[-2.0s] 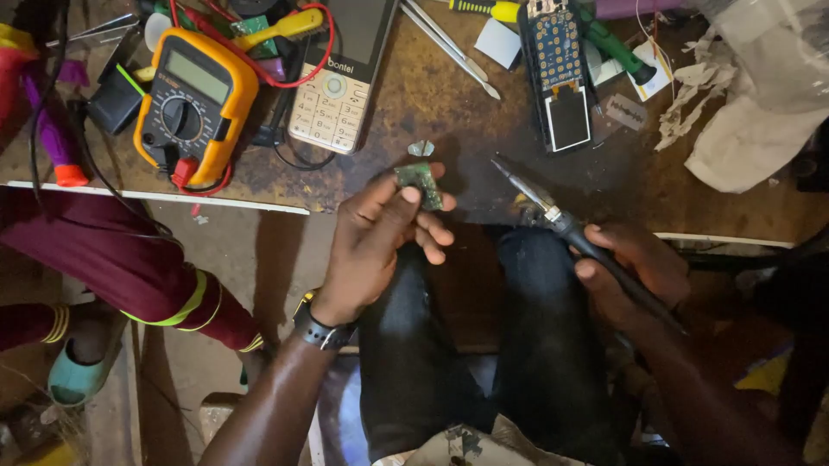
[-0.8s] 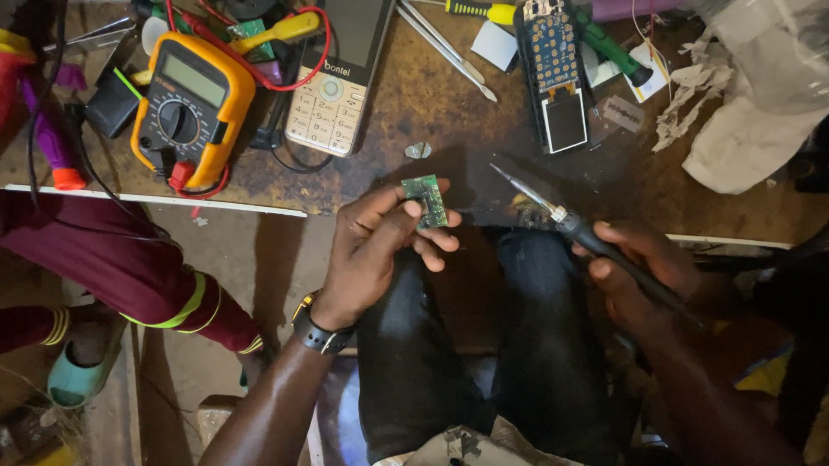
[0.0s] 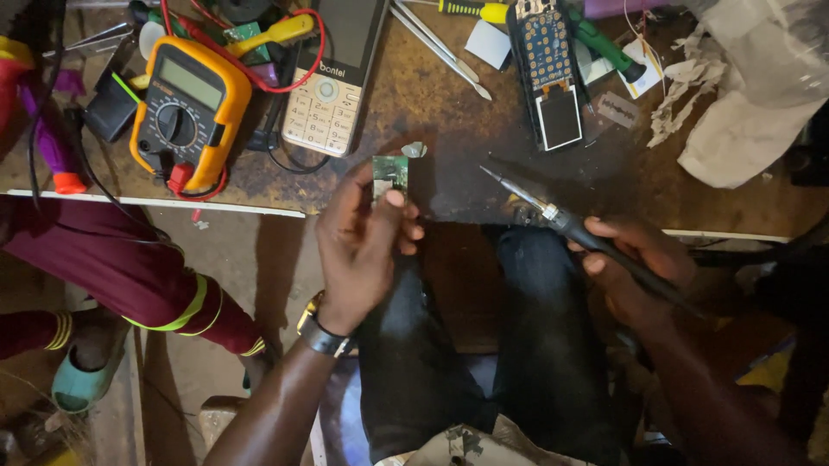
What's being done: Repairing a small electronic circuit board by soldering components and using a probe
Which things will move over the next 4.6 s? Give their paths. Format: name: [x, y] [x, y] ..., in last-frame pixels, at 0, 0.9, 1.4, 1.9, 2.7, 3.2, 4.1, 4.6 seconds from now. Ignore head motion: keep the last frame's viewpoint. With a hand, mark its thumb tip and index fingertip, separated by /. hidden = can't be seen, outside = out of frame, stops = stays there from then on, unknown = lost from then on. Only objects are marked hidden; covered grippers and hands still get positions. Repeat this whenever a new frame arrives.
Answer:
small green circuit board: [390, 180] [416, 172] [412, 198] [429, 193] [440, 204] [453, 220] [482, 224] [489, 220]
black-handled soldering iron: [589, 241] [708, 278] outside hidden hidden hidden hidden hidden
left hand: [392, 197]/[392, 166] [412, 189]/[412, 173] [407, 217]/[406, 203] [422, 210]/[426, 203] [436, 224]/[427, 217] [451, 232]/[443, 221] [470, 244]/[473, 205] [474, 248]/[482, 201]
right hand: [589, 254]/[594, 225] [744, 317]/[738, 270] outside outside outside [612, 314]/[589, 282] [502, 234]/[498, 193] [505, 232]/[505, 186]

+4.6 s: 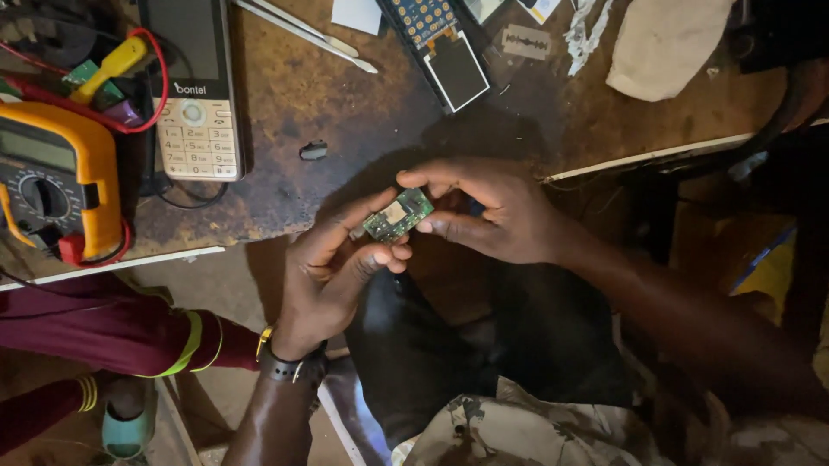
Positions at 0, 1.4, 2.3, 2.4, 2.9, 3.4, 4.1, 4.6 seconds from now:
left hand: [390, 249]/[388, 194] [388, 247]/[387, 189] [388, 242]/[388, 185] [390, 242]/[388, 188] [390, 239]/[386, 191] [379, 231]/[387, 197] [377, 237]/[381, 193] [380, 238]/[371, 194]

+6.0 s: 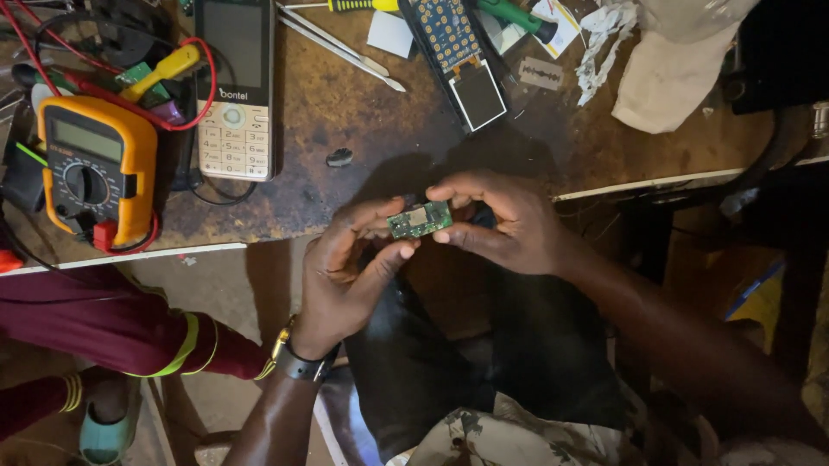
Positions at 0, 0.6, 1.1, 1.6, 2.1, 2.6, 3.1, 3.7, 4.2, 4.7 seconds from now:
left hand: [409, 244]/[394, 195] [404, 245]/[392, 198] [405, 244]/[393, 197] [404, 241]/[393, 195] [408, 246]/[392, 196] [410, 247]/[395, 197] [413, 249]/[396, 198] [422, 267]/[401, 215] [406, 251]/[395, 200] [401, 246]/[394, 194]

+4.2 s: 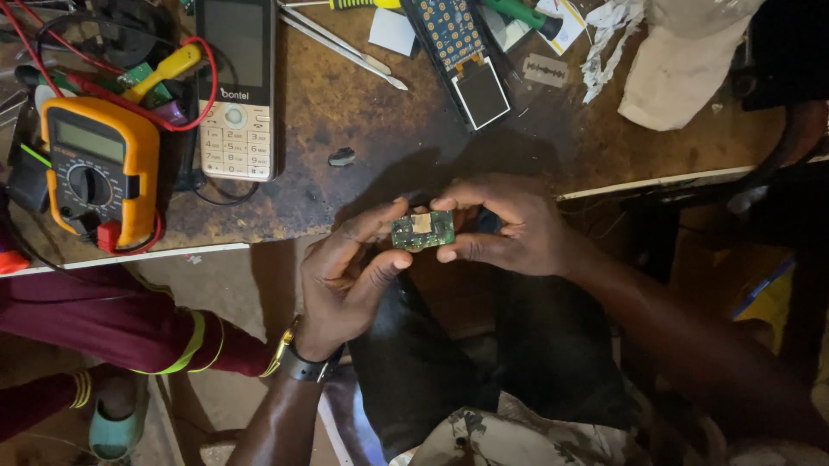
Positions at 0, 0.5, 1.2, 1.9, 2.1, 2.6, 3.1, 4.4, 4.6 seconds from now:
small green circuit board: [422, 229] [423, 228] [423, 228] [423, 227] [422, 227] [422, 227] [424, 227] [392, 197] [390, 203]
left hand: [406, 252]/[395, 200] [402, 246]/[394, 194] [404, 244]/[401, 195] [401, 240]/[398, 191] [404, 241]/[402, 192] [404, 243]/[402, 194] [401, 241]/[399, 193] [383, 221]/[362, 172] [384, 218]/[365, 170]

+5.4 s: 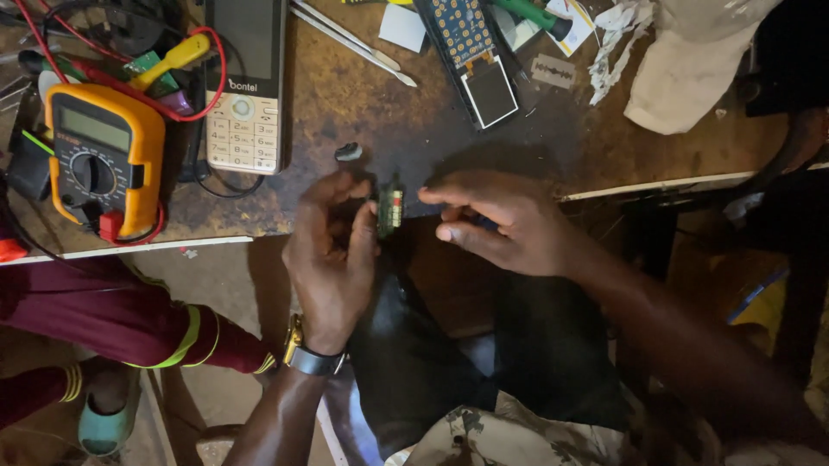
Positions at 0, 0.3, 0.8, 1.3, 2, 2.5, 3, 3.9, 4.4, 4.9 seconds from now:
small green circuit board: [391, 208] [400, 208] [414, 211] [403, 199] [400, 185] [402, 183] [404, 184] stops
left hand: [365, 205]/[344, 177] [389, 209]/[386, 200] [399, 214]/[400, 184] [377, 214]/[387, 199] [383, 210]/[375, 169] [387, 213]/[378, 174] [385, 212]/[378, 178] [396, 225]/[386, 191] [399, 243]/[404, 218] [400, 239]/[407, 218]
right hand: [442, 227]/[424, 196] [422, 240]/[404, 217] [430, 242]/[409, 194] [439, 223]/[434, 193] [438, 220]/[415, 176] [441, 216]/[425, 167] [447, 214]/[437, 156] [667, 221]/[670, 195] outside outside

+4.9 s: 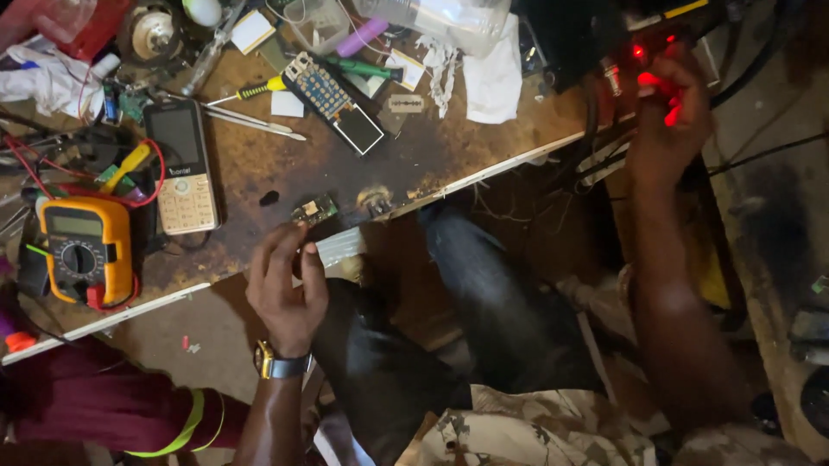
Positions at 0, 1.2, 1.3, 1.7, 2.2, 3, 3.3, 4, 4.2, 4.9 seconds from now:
right hand: [654, 89]/[658, 69] [654, 173]/[649, 166] [648, 173]/[641, 167] [666, 114]/[664, 86] [669, 94]/[670, 61] [666, 91]/[671, 67] [670, 87]/[672, 60] [664, 89]/[674, 56] [683, 89]/[680, 66] [655, 89]/[657, 63]

